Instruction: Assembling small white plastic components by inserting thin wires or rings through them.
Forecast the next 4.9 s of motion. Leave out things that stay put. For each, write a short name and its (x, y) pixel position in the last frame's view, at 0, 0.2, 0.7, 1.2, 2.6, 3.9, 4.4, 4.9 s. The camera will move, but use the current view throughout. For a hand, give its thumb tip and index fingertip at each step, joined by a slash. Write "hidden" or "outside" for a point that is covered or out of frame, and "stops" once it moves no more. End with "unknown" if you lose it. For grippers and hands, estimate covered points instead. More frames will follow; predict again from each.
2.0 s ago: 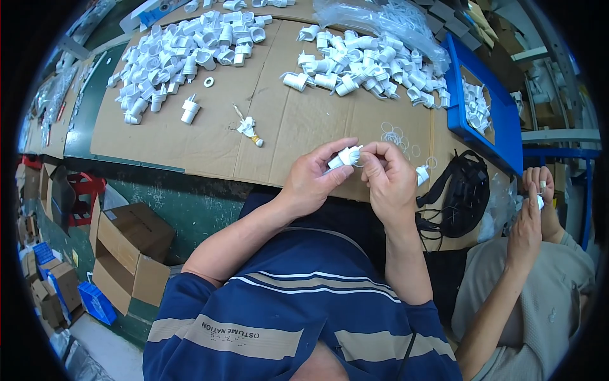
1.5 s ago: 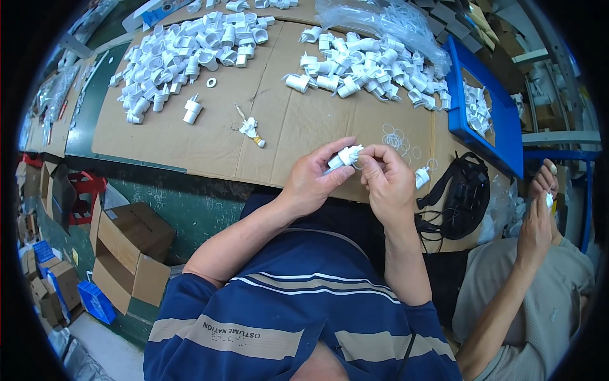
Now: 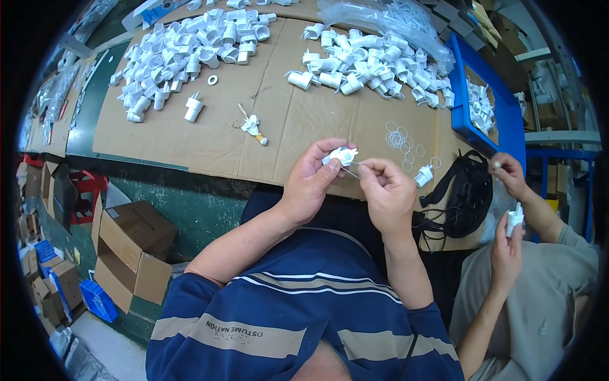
white plastic valve component: (341, 157) (347, 158) (348, 179) (349, 188) (347, 171) stops
thin translucent rubber ring: (351, 169) (355, 166) (361, 165) (360, 178) (354, 182) (348, 180) stops
left hand: (339, 163)/(345, 140) (339, 164)/(351, 146) (346, 185)/(355, 153) (347, 202)/(363, 166) (338, 163)/(355, 161) (332, 155)/(350, 165) (329, 157)/(346, 168) (333, 160)/(348, 170)
right hand: (361, 176)/(362, 169) (363, 166)/(362, 162) (371, 165)/(369, 161) (370, 178)/(368, 175) (362, 178)/(359, 175) stops

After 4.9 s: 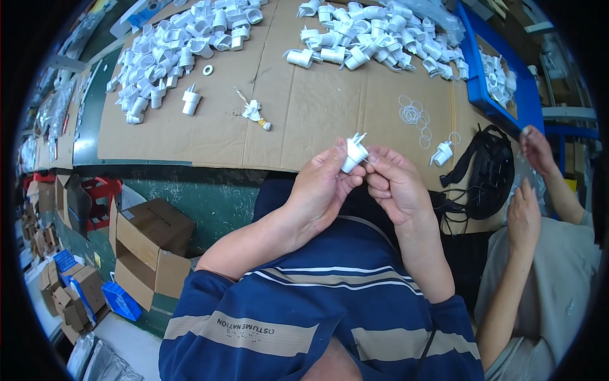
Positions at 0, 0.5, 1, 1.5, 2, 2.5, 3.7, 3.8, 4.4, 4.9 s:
thin translucent rubber ring: (363, 159) hidden hidden hidden (366, 170) (363, 171) hidden hidden hidden hidden
left hand: (341, 141)/(360, 150) (347, 151)/(362, 144) (348, 149)/(362, 143) (352, 147)/(370, 143) (351, 152)/(367, 146) (347, 149)/(363, 144) (348, 142)/(368, 141) (348, 142)/(368, 140) (347, 141)/(368, 136) (345, 135)/(361, 127)
right hand: (373, 157)/(365, 152) (374, 156)/(366, 150) (374, 162)/(368, 150) (373, 164)/(371, 149) (370, 170)/(366, 152) (364, 177)/(362, 155) (382, 167)/(377, 157) (382, 167)/(378, 156) (380, 171)/(377, 161) (427, 149)/(427, 145)

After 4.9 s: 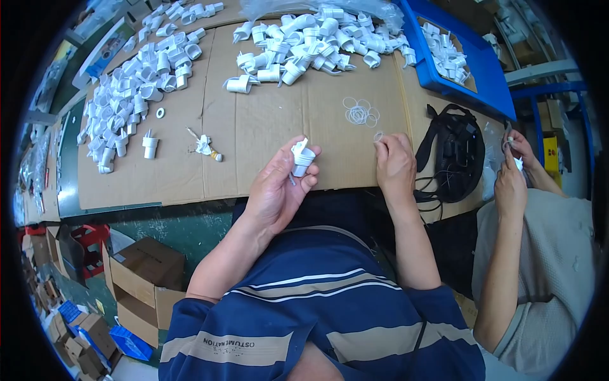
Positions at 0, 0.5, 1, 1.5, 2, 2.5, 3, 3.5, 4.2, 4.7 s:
white plastic valve component: (303, 158) (318, 160) (312, 166) (306, 170) (304, 165) (310, 174) (306, 170) (312, 185) (317, 198) (317, 200)
thin translucent rubber ring: (379, 138) (376, 143) (323, 171) (315, 175) (312, 173) (320, 164) (319, 174) (321, 176) (330, 182) (329, 188)
left hand: (289, 152)/(306, 140) (311, 163)/(321, 149) (315, 175)/(315, 148) (312, 180)/(313, 155) (298, 170)/(306, 149) (309, 177)/(316, 158) (297, 171)/(310, 155) (309, 187)/(318, 171) (321, 210)/(322, 191) (320, 214)/(321, 194)
right hand: (384, 145)/(383, 140) (381, 141)/(378, 139) (328, 166)/(325, 166) (324, 173)/(321, 169) (325, 177)/(324, 166) (332, 162)/(330, 156) (327, 179)/(325, 172) (329, 174)/(328, 166) (337, 177)/(335, 172) (333, 182)/(332, 175)

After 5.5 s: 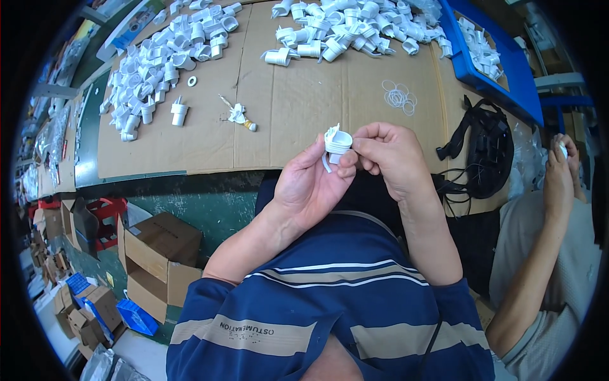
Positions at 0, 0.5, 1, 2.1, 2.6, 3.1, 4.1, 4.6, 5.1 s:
white plastic valve component: (334, 50) (334, 50) (334, 50) (334, 50) (334, 50) (339, 48) (325, 117) (343, 123) (333, 122)
thin translucent rubber ring: hidden hidden hidden hidden hidden hidden (411, 109) (367, 130) (343, 125)
left hand: (321, 133)/(340, 134) (318, 133)/(335, 133) (319, 132)/(344, 140) (326, 129)/(340, 126) (316, 112)/(319, 99) (325, 119)/(328, 104) (321, 114)/(328, 102) (340, 130)/(345, 109) (335, 137)/(338, 108)
right hand: (356, 144)/(353, 143) (353, 144)/(350, 145) (354, 148)/(352, 139) (346, 149)/(344, 129) (480, 61)/(473, 60) (345, 60)/(355, 47) (420, 112)/(418, 110) (371, 126)/(367, 124) (350, 124)/(348, 122)

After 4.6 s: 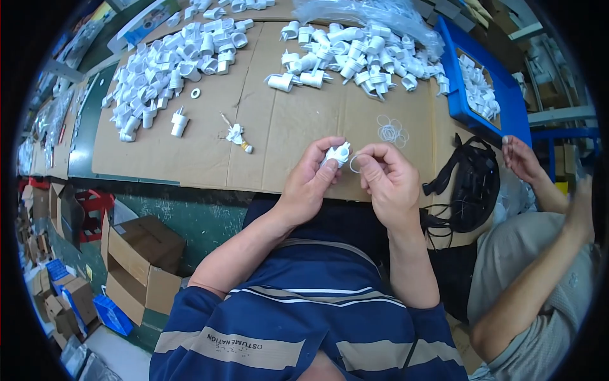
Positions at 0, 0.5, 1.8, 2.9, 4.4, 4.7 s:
white plastic valve component: (337, 155) (327, 154) (314, 150) (322, 184) (321, 179) (335, 192)
thin translucent rubber ring: (359, 164) (337, 156) (327, 159) (333, 165) hidden hidden
left hand: (334, 162)/(340, 141) (328, 167)/(333, 139) (310, 154)/(319, 132) (323, 192)/(332, 149) (310, 172)/(332, 165) (328, 196)/(338, 167)
right hand: (363, 160)/(360, 159) (343, 157)/(342, 154) (333, 159)/(335, 151) (342, 161)/(343, 158) (335, 169)/(333, 167) (347, 176)/(342, 172)

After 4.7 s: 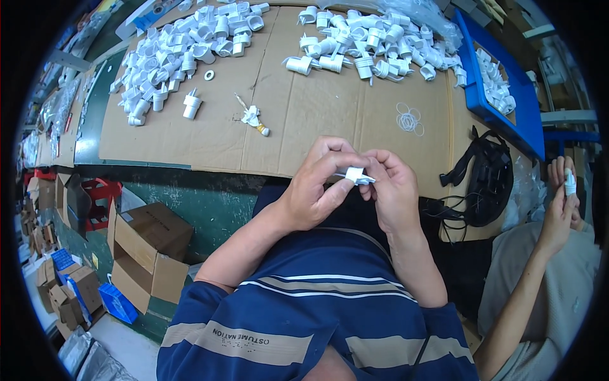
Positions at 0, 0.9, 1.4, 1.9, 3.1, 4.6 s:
white plastic valve component: (357, 176) (351, 161) (349, 158) (350, 157) (352, 138) (346, 149)
thin translucent rubber ring: hidden hidden hidden (400, 109) (370, 139) (363, 145)
left hand: (348, 181)/(358, 152) (348, 178)/(351, 134) (347, 172)/(357, 143) (354, 147)/(365, 128) (356, 152)/(362, 124) (349, 162)/(350, 116)
right hand: (367, 161)/(361, 157) (364, 172)/(361, 152) (361, 162)/(362, 150) (404, 120)/(405, 115) (379, 136)/(375, 134) (370, 140)/(372, 136)

